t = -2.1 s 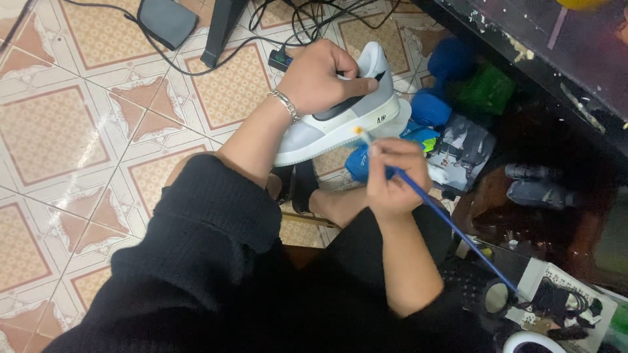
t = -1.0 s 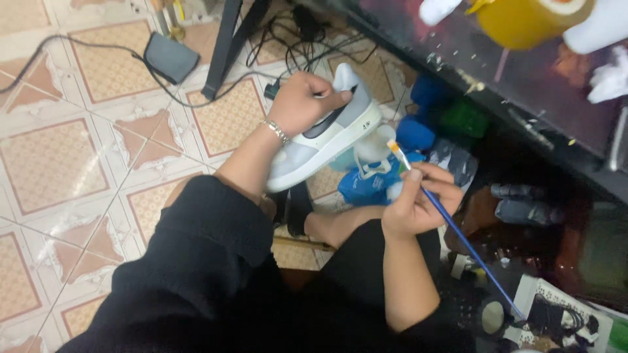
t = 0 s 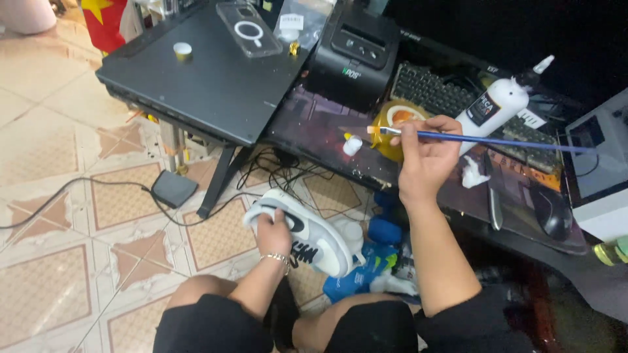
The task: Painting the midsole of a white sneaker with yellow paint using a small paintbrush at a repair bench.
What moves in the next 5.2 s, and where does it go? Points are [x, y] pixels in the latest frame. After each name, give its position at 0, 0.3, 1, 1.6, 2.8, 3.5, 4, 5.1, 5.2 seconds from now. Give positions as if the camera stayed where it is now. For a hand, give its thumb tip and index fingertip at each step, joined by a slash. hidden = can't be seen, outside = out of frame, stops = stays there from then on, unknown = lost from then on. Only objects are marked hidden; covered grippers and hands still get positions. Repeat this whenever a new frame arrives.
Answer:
white and grey sneaker: [306, 233] [303, 233] [309, 238] [317, 227] [323, 232] [314, 235] [319, 226] [324, 232] [323, 229]
blue-handled paintbrush: [479, 140] [475, 116] [465, 111] [472, 117] [469, 136] [398, 273] [388, 267] stops
left hand: [279, 210]/[272, 216] [278, 207]/[279, 211] [291, 207]/[294, 221] [297, 207]/[293, 216] [307, 217]/[318, 219] [328, 229]/[338, 236] [334, 244]/[348, 245] [339, 259]/[340, 248] [334, 256]/[349, 252]
right hand: [407, 123]/[431, 122] [387, 124]/[397, 117] [375, 127]/[384, 120] [385, 123]/[394, 117] [397, 123]/[408, 126] [349, 245]/[363, 251] [331, 237]/[347, 246] [334, 230]/[343, 240] [333, 234]/[344, 246]

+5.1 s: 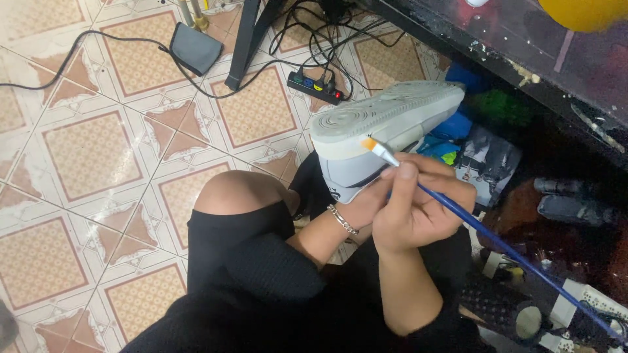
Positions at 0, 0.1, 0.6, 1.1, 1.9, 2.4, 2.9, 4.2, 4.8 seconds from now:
blue-handled paintbrush: [491, 237] [492, 243] [494, 244] [501, 236] [503, 231] [505, 235] [511, 235] [523, 228] [518, 229]
left hand: [392, 170]/[395, 154] [387, 170]/[408, 166] [402, 187]/[408, 159] [405, 157]/[412, 153] [404, 164]/[413, 159] [398, 160]/[413, 159] [421, 166]/[418, 158] [410, 161]/[413, 145] [416, 160]/[410, 144]
right hand: [406, 160]/[418, 179] [403, 166]/[418, 187] [406, 166]/[419, 185] [417, 158]/[429, 176] [416, 160]/[428, 181] [413, 159]/[428, 181] [427, 160]/[437, 177] [447, 150]/[453, 168] [438, 154]/[446, 172]

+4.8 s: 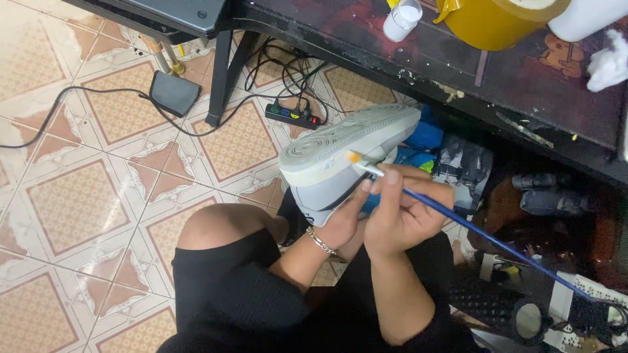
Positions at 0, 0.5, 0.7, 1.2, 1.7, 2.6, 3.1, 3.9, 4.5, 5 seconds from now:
white and grey sneaker: [343, 155] [344, 156] [343, 155] [343, 156] [342, 156] [327, 150] [334, 166] [333, 169] [331, 141] [323, 145]
blue-handled paintbrush: [469, 226] [472, 227] [474, 229] [472, 230] [473, 231] [606, 150] outside outside outside [455, 239]
left hand: [379, 173]/[373, 159] [376, 177]/[372, 157] [371, 176]/[371, 155] [375, 177]/[374, 167] [372, 176]/[373, 161] [341, 160]/[331, 203] [320, 150]/[310, 154] [314, 148]/[316, 141] [332, 126]/[324, 131] [347, 116]/[331, 126]
right hand: [392, 166]/[401, 182] [391, 163]/[404, 180] [397, 168]/[404, 185] [380, 166]/[390, 181] [384, 170]/[397, 185] [536, 97]/[610, 51] outside outside outside [390, 185]/[400, 200]

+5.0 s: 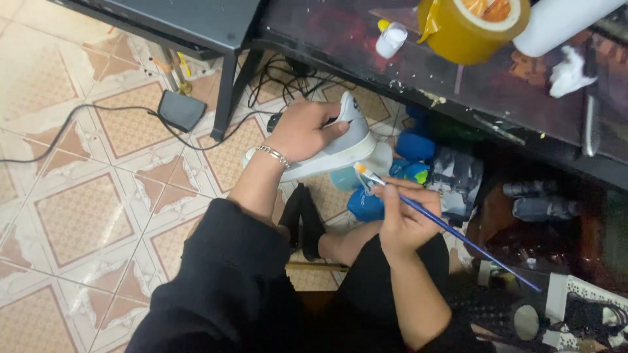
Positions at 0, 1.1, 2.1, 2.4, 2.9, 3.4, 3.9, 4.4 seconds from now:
white and grey sneaker: [326, 149] [317, 158] stops
blue-handled paintbrush: [446, 227] [419, 223] [410, 223] [411, 224] [407, 224] [408, 224] [410, 225] [416, 223]
left hand: [347, 123]/[333, 132] [337, 126]/[323, 139] stops
right hand: [387, 182]/[396, 195] [362, 174]/[367, 185] [349, 176]/[356, 186] [349, 173]/[355, 185] [342, 178]/[349, 189] [349, 175]/[353, 183] [348, 177]/[354, 187] [353, 171]/[359, 182]

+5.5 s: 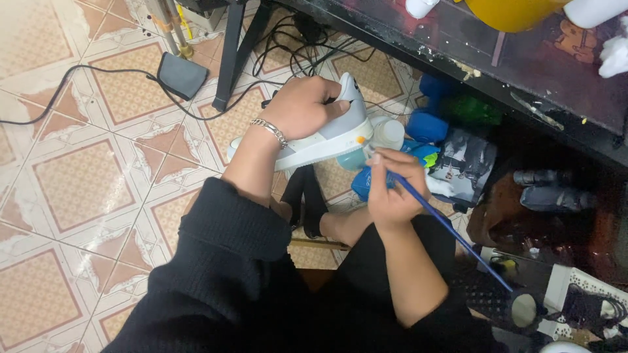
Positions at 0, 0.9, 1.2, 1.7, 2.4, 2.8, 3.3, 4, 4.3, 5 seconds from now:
blue-handled paintbrush: [434, 214] [419, 219] [409, 222] [407, 230] [426, 223] [424, 228] [428, 226] [433, 221] [441, 218] [445, 219]
right hand: [375, 152]/[378, 166] [360, 157]/[364, 168] [349, 160]/[354, 172] [356, 163]/[357, 173] [369, 157]/[370, 169] [364, 160]/[365, 169] [376, 157]/[377, 168] [371, 160]/[374, 172] [377, 157]/[382, 171] [382, 156]/[385, 171]

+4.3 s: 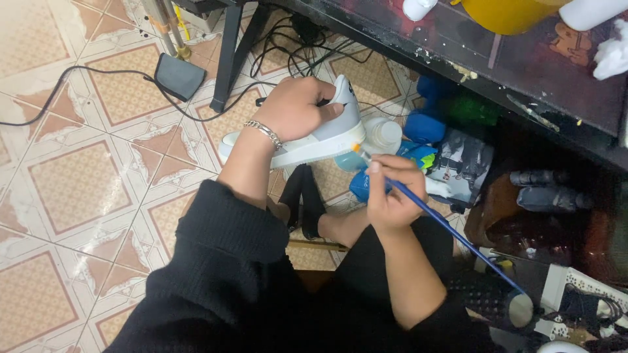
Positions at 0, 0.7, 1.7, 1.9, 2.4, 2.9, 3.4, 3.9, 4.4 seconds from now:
blue-handled paintbrush: [439, 219] [443, 219] [425, 227] [437, 219] [439, 221] [431, 218] [429, 220] [424, 221] [443, 216]
right hand: [375, 158]/[380, 172] [380, 157]/[383, 172] [361, 163]/[364, 177] [376, 153]/[381, 165] [383, 153]/[385, 166] [362, 158]/[368, 172] [372, 155]/[374, 168] [358, 160]/[363, 172] [383, 150]/[387, 165]

